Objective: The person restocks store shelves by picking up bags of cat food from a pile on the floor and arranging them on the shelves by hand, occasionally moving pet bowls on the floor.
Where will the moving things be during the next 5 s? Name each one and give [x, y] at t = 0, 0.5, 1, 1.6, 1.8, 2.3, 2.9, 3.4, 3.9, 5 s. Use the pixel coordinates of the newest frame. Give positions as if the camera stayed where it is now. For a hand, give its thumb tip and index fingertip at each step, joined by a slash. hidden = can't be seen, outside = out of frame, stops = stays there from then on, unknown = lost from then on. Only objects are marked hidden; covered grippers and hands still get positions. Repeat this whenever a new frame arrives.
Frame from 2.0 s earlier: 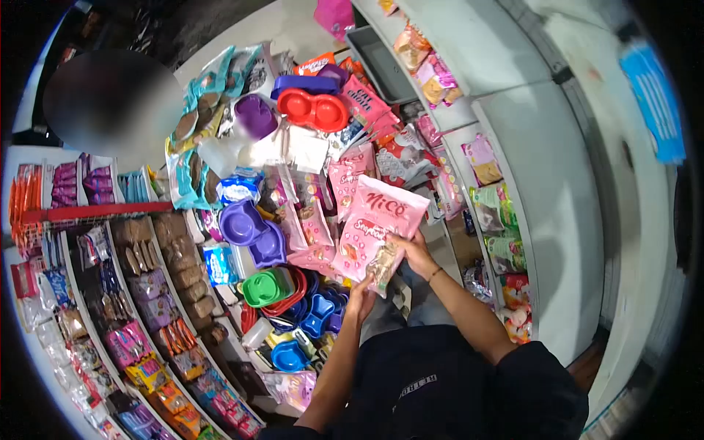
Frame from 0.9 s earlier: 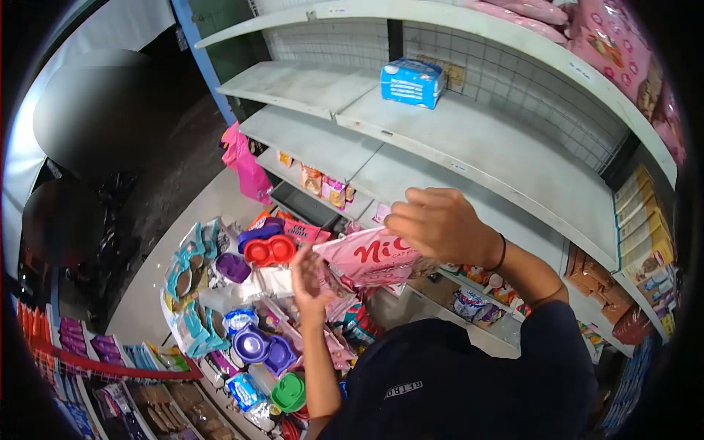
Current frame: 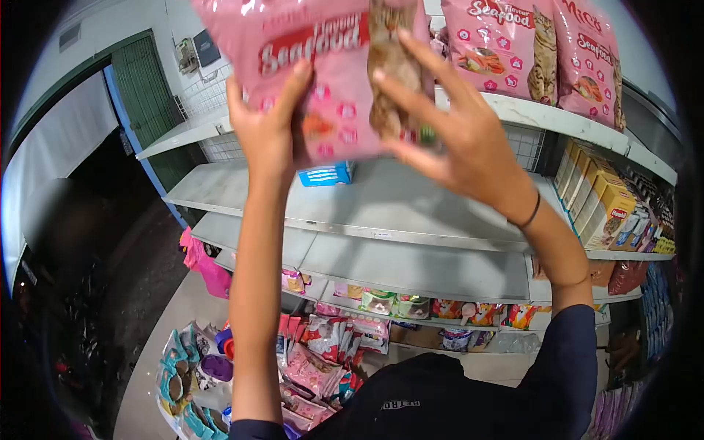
pink Nico cat food bag: [330, 66] [367, 17] [381, 26] [378, 22] [377, 18] hidden hidden hidden hidden [387, 74]
pink Nico cat food bag: [315, 371] [315, 371] [315, 371] [315, 371] [315, 371] [315, 371] [315, 371] [309, 370] [329, 374] [314, 360]
left hand: [305, 65]/[270, 58] [354, 17]/[328, 16] [379, 76]/[371, 12] [380, 71]/[363, 20] [365, 71]/[348, 31] [319, 332]/[316, 327] [324, 384]/[321, 386] [309, 372]/[299, 385] [324, 375]/[325, 380] [333, 376]/[312, 362]
right hand: [399, 134]/[386, 91] [400, 54]/[382, 15] [403, 44]/[386, 14] [398, 50]/[389, 23] [371, 65]/[372, 39] [322, 326]/[321, 315] [333, 371]/[337, 367] [317, 370]/[317, 361] [335, 370]/[339, 367] [291, 340]/[278, 322]

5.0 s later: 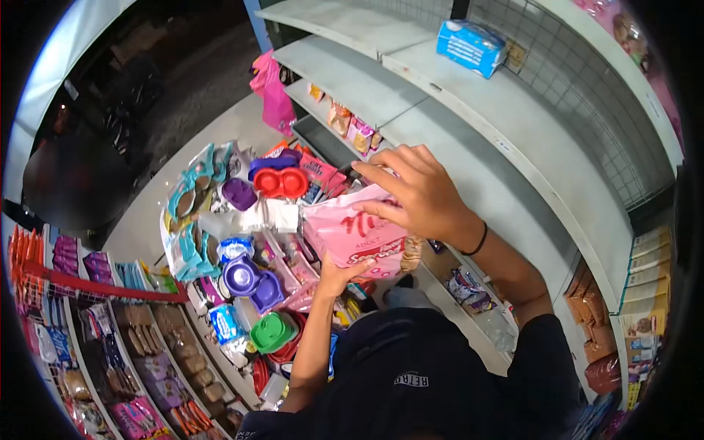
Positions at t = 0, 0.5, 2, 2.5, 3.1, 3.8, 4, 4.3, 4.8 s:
pink Nico cat food bag: [361, 233] [425, 177] hidden hidden hidden hidden hidden hidden hidden
left hand: [370, 261]/[356, 234] [416, 241]/[404, 196] unknown
right hand: [370, 201]/[370, 170] [470, 122]/[497, 116] unknown

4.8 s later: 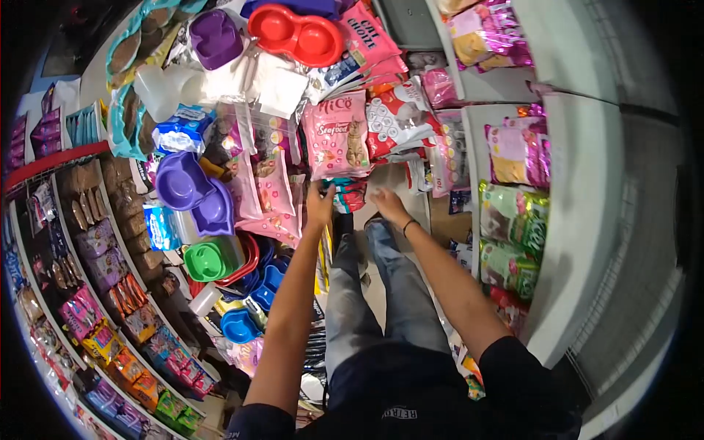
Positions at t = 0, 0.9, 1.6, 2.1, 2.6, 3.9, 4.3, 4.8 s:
pink Nico cat food bag: [337, 135] [356, 181] outside outside hidden hidden hidden hidden
left hand: [334, 187]/[321, 179] [342, 190]/[335, 194] [325, 384]/[303, 377] [413, 436]/[415, 423] [475, 431]/[443, 403] unknown
right hand: [367, 194]/[374, 191] [385, 200]/[390, 205] [464, 413]/[486, 398] unknown

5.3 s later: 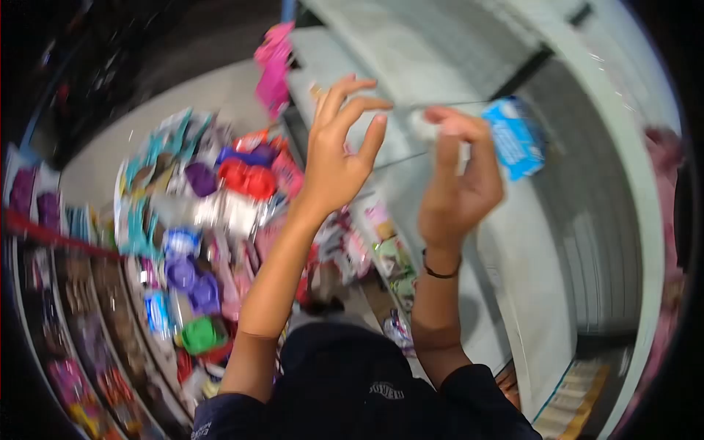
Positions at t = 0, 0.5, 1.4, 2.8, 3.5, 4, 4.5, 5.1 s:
pink Nico cat food bag: [277, 251] [277, 251] [286, 253] [353, 264] [568, 131] hidden hidden [614, 75]
left hand: [379, 125]/[382, 110] [293, 284]/[286, 279] [285, 264]/[271, 266] [335, 279]/[319, 231] [498, 233]/[527, 212] unknown
right hand: [441, 123]/[434, 114] [306, 265]/[311, 263] [293, 252]/[294, 251] [391, 254]/[408, 248] unknown

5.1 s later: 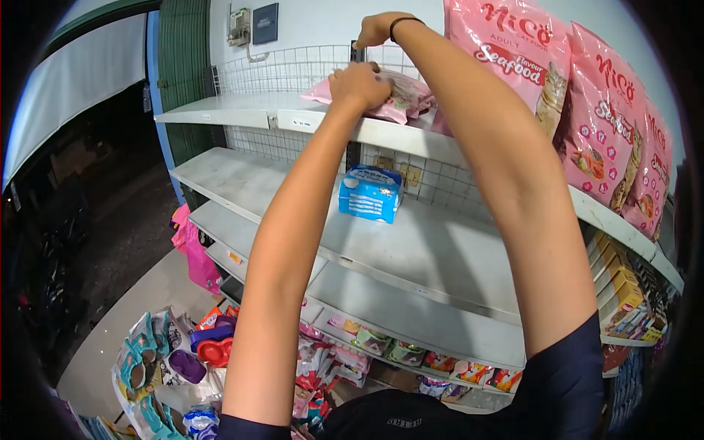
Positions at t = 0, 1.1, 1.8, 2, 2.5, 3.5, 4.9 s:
pink Nico cat food bag: [286, 394] [286, 394] [286, 394] [286, 394] [286, 395] [285, 387] [311, 345]
left hand: [394, 86]/[378, 68] [325, 158]/[320, 121] [329, 416]/[322, 416] [304, 409]/[295, 410] [291, 405]/[288, 412] [286, 397]/[290, 402] [315, 358]/[292, 337]
right hand: [361, 46]/[371, 44] [279, 140]/[286, 129] [326, 408]/[328, 407] [311, 398]/[309, 393] [295, 397]/[296, 385] [301, 382]/[297, 372] [329, 309]/[333, 305]

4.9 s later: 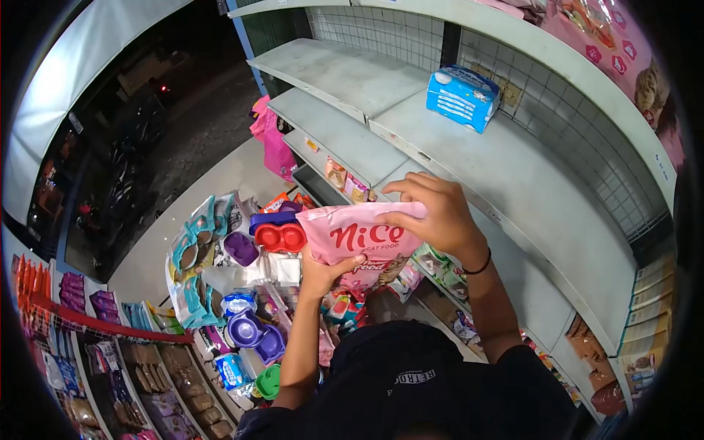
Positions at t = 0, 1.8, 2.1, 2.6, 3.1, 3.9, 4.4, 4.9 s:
pink Nico cat food bag: [363, 242] outside outside outside outside hidden hidden hidden
left hand: [361, 256]/[344, 227] outside outside outside outside [346, 331]/[345, 330] [326, 349]/[313, 353] [279, 345]/[275, 344]

